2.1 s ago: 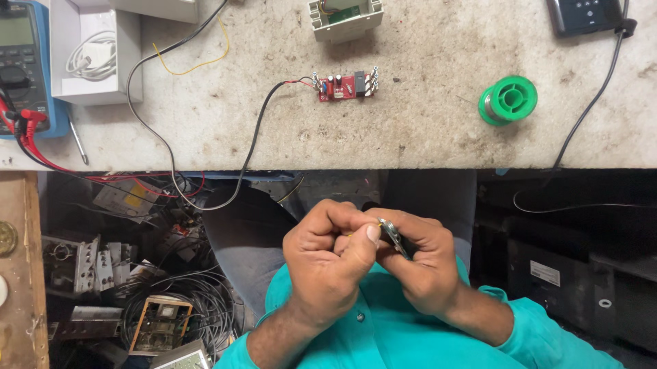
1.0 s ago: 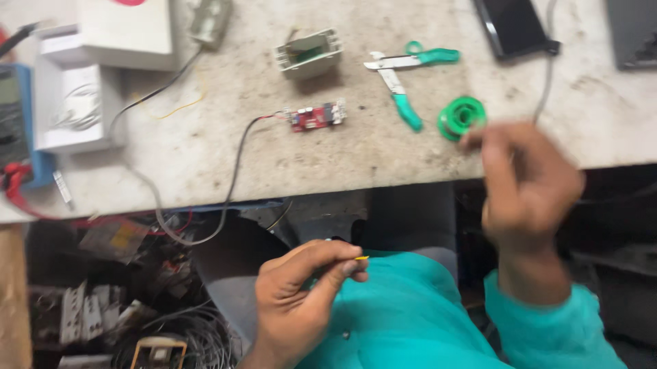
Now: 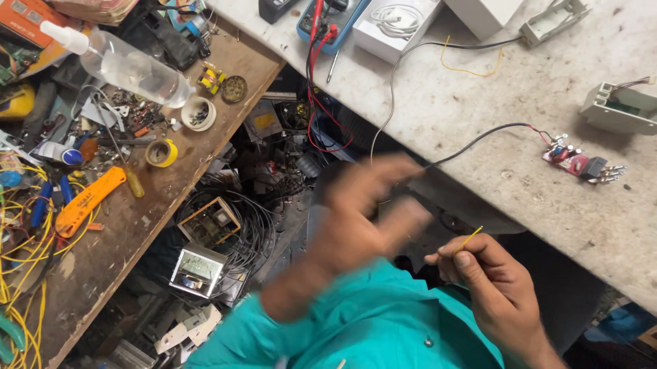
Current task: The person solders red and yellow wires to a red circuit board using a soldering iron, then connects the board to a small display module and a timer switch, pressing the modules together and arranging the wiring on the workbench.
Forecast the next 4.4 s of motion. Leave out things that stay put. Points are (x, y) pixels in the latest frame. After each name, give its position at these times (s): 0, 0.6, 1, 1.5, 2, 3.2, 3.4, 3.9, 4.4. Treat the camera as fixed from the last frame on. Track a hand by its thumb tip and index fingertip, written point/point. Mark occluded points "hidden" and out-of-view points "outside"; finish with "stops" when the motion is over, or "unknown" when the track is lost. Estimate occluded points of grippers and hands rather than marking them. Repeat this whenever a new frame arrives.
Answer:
small component with red and yellow wires: (462, 247) (477, 267) (489, 283) (485, 291) (477, 285) (526, 312) (522, 310) (524, 293) (538, 302)
small round flux tin: (234, 89) (235, 85) (463, 245) (508, 289) (475, 251) (491, 276) (494, 281) (506, 289) (490, 275)
left hand: (417, 211)/(413, 172) (260, 103)/(248, 64) (430, 261)/(454, 214) (467, 302)/(507, 260) (445, 270)/(470, 224) (461, 297)/(485, 245) (464, 303)/(488, 251) (475, 303)/(504, 262) (458, 285)/(487, 243)
right hand: (461, 258)/(445, 254) (463, 279)/(453, 262) (481, 294)/(472, 283) (489, 307)/(483, 302) (481, 300)/(473, 298) (497, 311)/(538, 279) (491, 307)/(528, 281) (499, 288)/(540, 271) (499, 284)/(541, 268)

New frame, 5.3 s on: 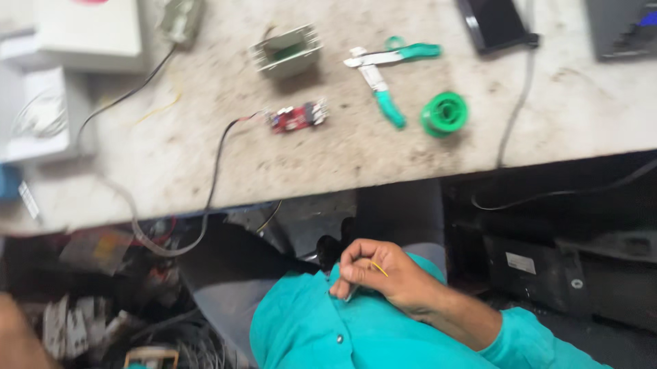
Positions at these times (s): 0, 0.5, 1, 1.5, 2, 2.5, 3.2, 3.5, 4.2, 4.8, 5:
small component with red and yellow wires: (368, 272) (441, 252) (532, 297) (500, 163) (487, 126) (457, 117) (457, 118) (456, 118) (455, 118) (454, 118) (443, 117)
green soldering iron: hidden outside outside (319, 146) (323, 144) (321, 137) (326, 140) (323, 141) (321, 140) (318, 142) (309, 144)
green solder spool: (443, 114) (443, 114) (443, 114) (443, 114) (456, 109) (429, 98) (428, 101) (427, 100) (425, 100) (424, 100) (417, 99)
right hand: (346, 267)/(346, 270) (442, 252)/(425, 242) (525, 287)/(503, 273) (501, 152)/(474, 139) (502, 112)/(482, 119) (472, 102)/(455, 109) (472, 106)/(456, 113) (471, 105)/(454, 111) (471, 106)/(451, 113) (468, 103)/(449, 110) (450, 104)/(431, 108)

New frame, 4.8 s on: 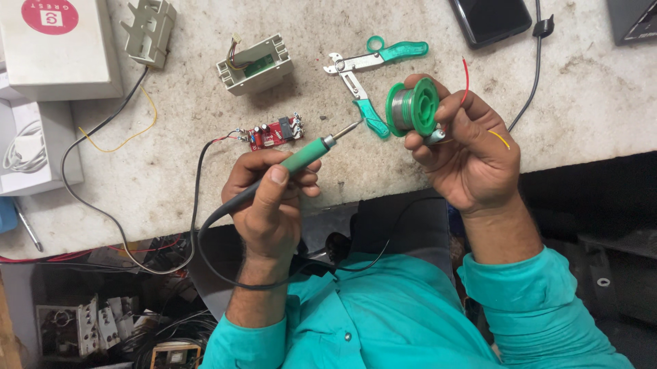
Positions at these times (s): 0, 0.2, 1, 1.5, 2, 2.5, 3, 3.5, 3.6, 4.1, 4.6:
small component with red and yellow wires: (449, 126) (438, 123) (434, 198) (421, 197) (417, 195) (414, 195) (419, 201) (418, 207) (415, 208) (412, 208) (410, 209)
green soldering iron: (304, 157) (295, 159) (319, 220) (319, 217) (320, 218) (320, 220) (306, 234) (323, 278) (329, 279) (336, 285) (338, 285)
left hand: (277, 170)/(282, 155) (267, 172)/(274, 157) (289, 240)/(294, 214) (288, 239)/(295, 212) (289, 239)/(296, 212) (290, 240)/(297, 213) (300, 268)/(279, 244) (304, 300)/(297, 277) (309, 301)/(305, 279) (319, 308)/(314, 286) (322, 307)/(316, 286)
right hand: (464, 109)/(443, 117) (445, 109)/(425, 113) (438, 199)/(404, 190) (427, 204)/(395, 195) (423, 203)/(392, 194) (418, 202)/(390, 194) (409, 200)/(396, 185) (397, 184)/(389, 168) stops

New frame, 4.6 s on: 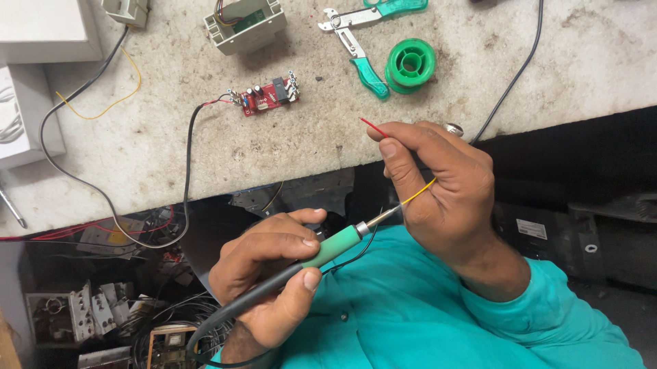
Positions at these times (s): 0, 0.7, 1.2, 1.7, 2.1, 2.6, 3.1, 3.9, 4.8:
small component with red and yellow wires: (404, 166) (406, 165) (385, 168) (387, 196) (353, 212) (360, 223) (386, 209) (369, 241) (382, 213)
green soldering iron: (332, 247) (330, 245) (306, 201) (339, 211) (280, 171) (262, 197) (334, 269) (278, 183) (332, 266)
left hand: (315, 269)/(309, 248) (313, 267)/(307, 248) (355, 246)/(342, 226) (376, 235)/(380, 223) (330, 213)/(312, 196) (292, 274)/(264, 219) (337, 299)/(317, 287) (305, 239)/(298, 216) (335, 299)/(321, 273)
right hand: (388, 143)/(379, 126) (388, 138)/(380, 125) (367, 156)/(352, 148) (354, 168)/(344, 151) (360, 215)/(361, 201) (372, 215)/(375, 208) (395, 189)/(389, 195) (373, 225)/(374, 230) (389, 196)/(386, 203)

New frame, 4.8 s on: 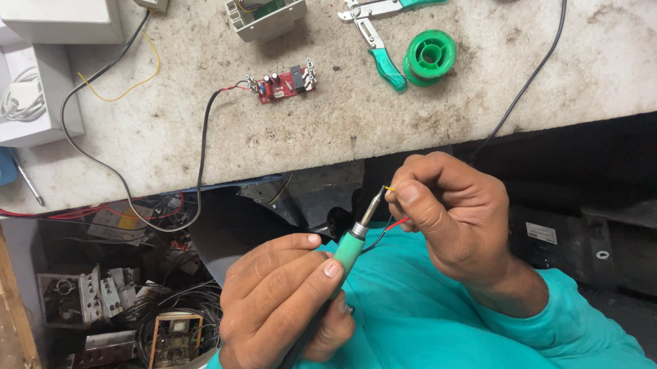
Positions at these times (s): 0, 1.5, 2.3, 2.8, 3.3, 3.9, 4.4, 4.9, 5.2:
small component with red and yellow wires: (396, 207) (397, 189) (338, 138) (312, 108) (331, 109) (318, 110) (309, 108) stops
green soldering iron: (346, 256) (206, 46) (202, 72) (205, 78) (210, 77) (209, 79) (210, 81) (215, 83) (216, 83)
red circuit board: (283, 83) (284, 83) (293, 100) (293, 101) (294, 101) stops
left hand: (348, 289)/(335, 263) (272, 105)/(243, 65) (275, 127)/(242, 94) (277, 126)/(245, 95) (281, 126)/(248, 95) (280, 128)/(248, 94) (282, 126)/(247, 96) (284, 127)/(251, 97) (288, 129)/(253, 98)
right hand: (404, 191)/(401, 197) (421, 184)/(395, 181) (338, 142)/(341, 135) (317, 113)/(324, 106) (332, 116)/(328, 105) (327, 117)/(320, 102) (310, 116)/(307, 104) (312, 118)/(311, 112) (314, 120)/(311, 110)

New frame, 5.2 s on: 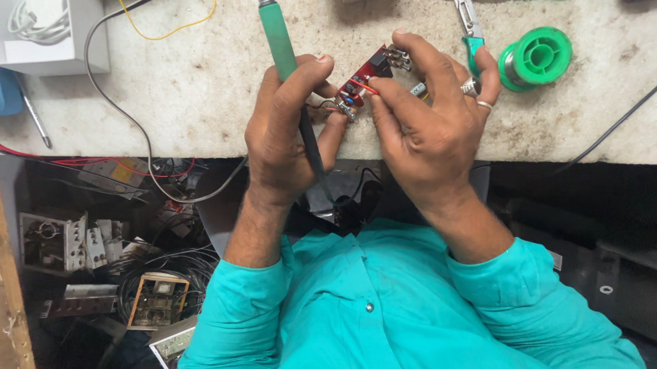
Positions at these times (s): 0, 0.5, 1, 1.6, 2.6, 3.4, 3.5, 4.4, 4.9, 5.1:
small component with red and yellow wires: (370, 90) (371, 95) (427, 96) (427, 145) (414, 126) (399, 135) (398, 157) (383, 140) (388, 137) (389, 137)
green soldering iron: (278, 41) (277, 47) (295, 76) (322, 113) (265, 64) (290, 78) (283, 73) (290, 78) (296, 77) (297, 77)
red circuit board: (368, 79) (369, 80) (378, 82) (392, 87) (369, 98) (368, 109) (360, 110) (351, 128) (358, 127) (361, 127)
left hand: (342, 109)/(322, 68) (345, 112)/(322, 72) (336, 109)/(342, 82) (387, 153)/(375, 130) (349, 133)/(311, 90) (355, 147)/(333, 103) (346, 144)/(323, 101) (345, 170)/(304, 124) (349, 166)/(310, 124) (350, 166)/(313, 120)
right hand: (372, 104)/(373, 93) (374, 104)/(376, 87) (421, 102)/(414, 97) (429, 149)/(416, 144) (409, 134)/(414, 126) (411, 143)/(415, 137) (411, 155)/(417, 141) (380, 153)/(387, 146) (385, 151)/(390, 137) (386, 150)/(391, 136)

